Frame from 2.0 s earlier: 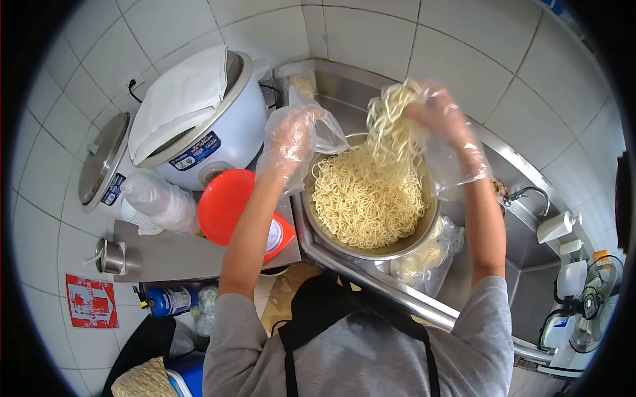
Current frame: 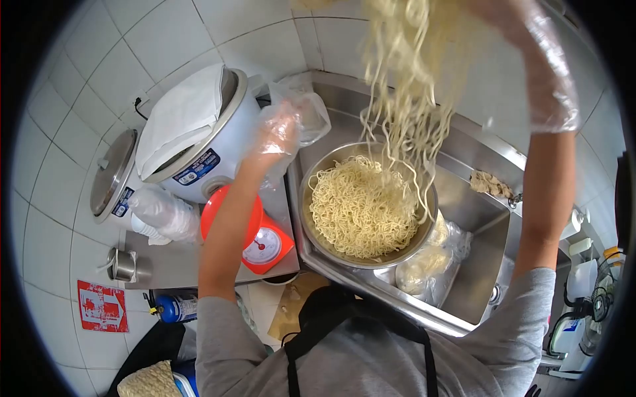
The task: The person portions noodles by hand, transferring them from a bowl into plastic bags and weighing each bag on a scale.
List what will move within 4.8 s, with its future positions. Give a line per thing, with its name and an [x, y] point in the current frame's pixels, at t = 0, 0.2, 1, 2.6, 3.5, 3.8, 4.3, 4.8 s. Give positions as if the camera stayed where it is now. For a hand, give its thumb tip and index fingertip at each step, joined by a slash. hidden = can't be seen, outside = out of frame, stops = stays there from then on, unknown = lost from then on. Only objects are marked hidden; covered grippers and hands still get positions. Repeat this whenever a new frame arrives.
clear plastic bag: [306, 117] [325, 122] [345, 155] [277, 45] [338, 157] [357, 193] [333, 167] [310, 127]
handful of yellow noodles: [407, 74] [373, 146] [354, 166] [334, 42] [345, 124] [360, 199] [348, 163] [323, 117]
left hand: [295, 123]/[303, 104] [337, 148]/[345, 132] [356, 161]/[372, 133] outside [339, 134]/[346, 111] [345, 173]/[353, 133] [331, 146]/[325, 112] [293, 86]/[292, 48]
right hand: outside [386, 123]/[370, 108] [347, 148]/[351, 144] [419, 87]/[395, 64] [358, 88]/[345, 87] [352, 176]/[353, 168] [362, 203]/[373, 191] [397, 39]/[389, 26]

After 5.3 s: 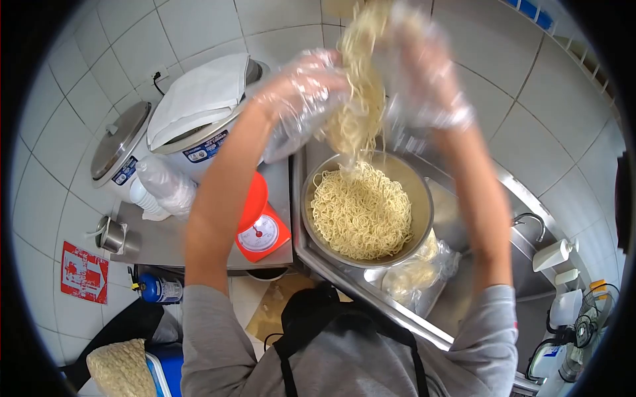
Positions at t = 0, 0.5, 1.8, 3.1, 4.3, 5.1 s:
clear plastic bag: [350, 124] [361, 190] [357, 188] [358, 183] [362, 189] [367, 192]
handful of yellow noodles: [358, 94] [362, 192] [357, 194] [358, 191] [362, 193] [367, 192]
left hand: [348, 83]/[348, 58] [352, 172]/[364, 144] [343, 167]/[359, 153] [348, 166]/[355, 151] [342, 171]/[346, 157] [346, 177]/[355, 151]
right hand: [383, 48]/[371, 46] [374, 183]/[368, 154] [372, 183]/[378, 147] outside [380, 169]/[381, 163] [382, 164]/[381, 159]

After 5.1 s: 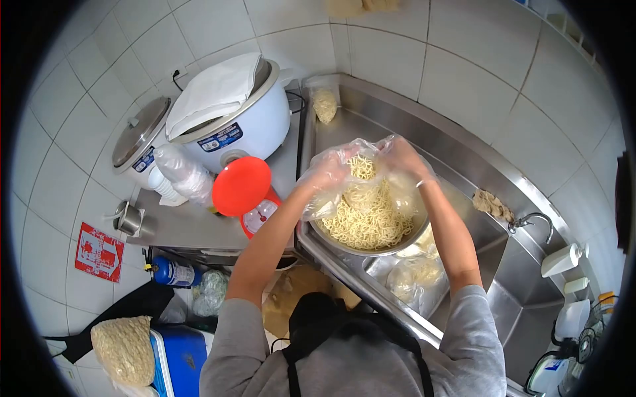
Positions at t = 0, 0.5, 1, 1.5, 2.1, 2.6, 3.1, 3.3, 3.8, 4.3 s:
clear plastic bag: [363, 181] [321, 160] [219, 176] [245, 189] [257, 184] [260, 147] [350, 195] [355, 195] [353, 196] [345, 199]
handful of yellow noodles: [363, 181] [325, 166] [220, 181] [247, 192] [255, 174] [264, 153] [350, 202] [354, 202] [352, 205] [345, 207]
left hand: [343, 165]/[352, 141] [288, 132]/[302, 120] [213, 131]/[218, 136] [234, 174]/[232, 168] [252, 180]/[254, 166] [229, 131]/[238, 114] [338, 182]/[346, 158] [337, 183]/[342, 162] [333, 183]/[339, 164] [329, 186]/[333, 162]
right hand: [376, 153]/[377, 149] [343, 121]/[345, 127] [254, 165]/[261, 163] [277, 186]/[284, 188] [276, 173]/[287, 159] [264, 88]/[278, 86] [365, 171]/[368, 168] [359, 157]/[361, 148] outside [372, 121]/[381, 113]

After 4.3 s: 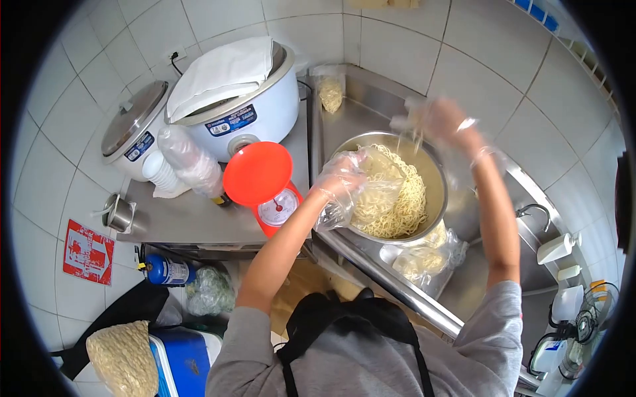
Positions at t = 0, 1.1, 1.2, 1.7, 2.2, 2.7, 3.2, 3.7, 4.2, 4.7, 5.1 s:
clear plastic bag: [377, 187] [373, 187] [372, 188] [287, 106] [258, 164] [281, 172] [304, 166] [300, 163] [192, 206] [127, 216] [132, 188]
handful of yellow noodles: [375, 195] [372, 198] [371, 199] [288, 114] [262, 167] [283, 174] [284, 170] [285, 167] [224, 211] [139, 222] [139, 192]
left hand: [359, 174]/[360, 149] [357, 175]/[362, 152] [356, 175]/[361, 153] [258, 68]/[273, 60] [244, 136]/[247, 133] [273, 171]/[280, 148] [296, 171]/[298, 159] [299, 170]/[300, 146] [162, 195]/[154, 174] [115, 208]/[118, 206] [118, 181]/[116, 177]
right hand: [412, 111]/[418, 105] [431, 83]/[436, 72] [403, 131]/[411, 114] [331, 74]/[344, 83] [294, 148]/[305, 158] [321, 171]/[328, 168] [340, 143]/[347, 146] [320, 170]/[322, 170] [148, 180]/[152, 176] [163, 154]/[176, 145] [309, 145]/[340, 136]

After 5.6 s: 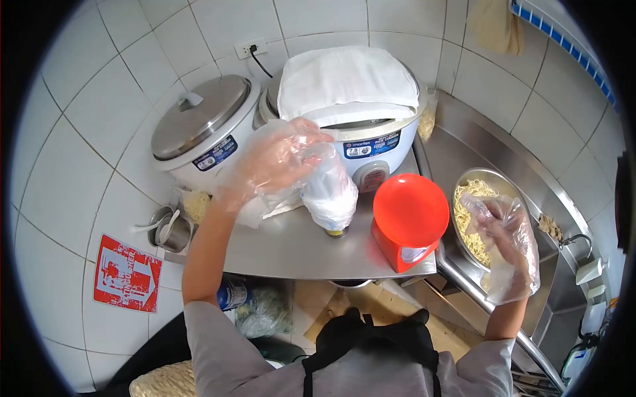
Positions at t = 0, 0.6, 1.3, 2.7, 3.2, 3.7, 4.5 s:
clear plastic bag: hidden [313, 150] [411, 99] [510, 167] [497, 153] [494, 142] [514, 175]
handful of yellow noodles: hidden hidden hidden [544, 183] [497, 210] [579, 157] [512, 197]
left hand: [314, 156]/[319, 140] [303, 125]/[309, 116] [404, 128]/[388, 58] [503, 155]/[505, 158] [497, 159]/[500, 152] [491, 138]/[491, 128] [515, 188]/[519, 177]
right hand: [482, 217]/[483, 204] [497, 238]/[496, 228] [438, 120]/[425, 124] [550, 171]/[546, 159] [496, 216]/[499, 194] [596, 115]/[592, 100] [521, 184]/[514, 179]

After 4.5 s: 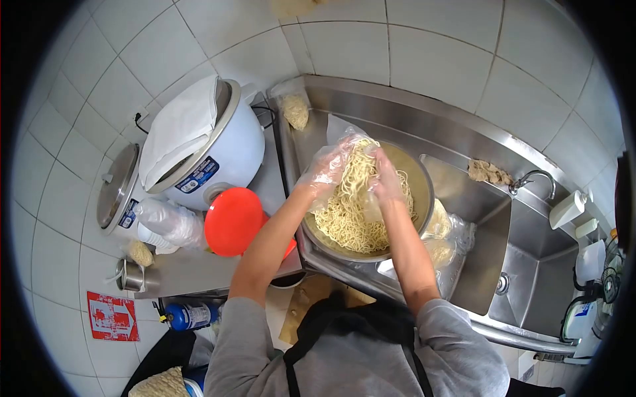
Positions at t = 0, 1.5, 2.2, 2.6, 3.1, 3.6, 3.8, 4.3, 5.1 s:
clear plastic bag: [346, 141] [325, 128] [344, 198] [344, 199] [349, 189] [350, 187] [353, 187] stops
handful of yellow noodles: [360, 167] [330, 133] [352, 197] [347, 206] [351, 192] stops
left hand: [352, 157]/[358, 140] [308, 133]/[320, 115] [344, 183]/[347, 153] [347, 191]/[347, 157] [343, 178]/[343, 153] [345, 176]/[346, 150] [345, 173]/[349, 154] [340, 158]/[340, 155] [339, 180]/[345, 167]
right hand: [367, 146]/[359, 144] [329, 108]/[330, 106] [358, 198]/[357, 176] [353, 191]/[353, 186] [357, 199]/[362, 143] [353, 140]/[351, 128] [359, 173]/[360, 130] [348, 158]/[350, 144] [364, 148]/[371, 142]

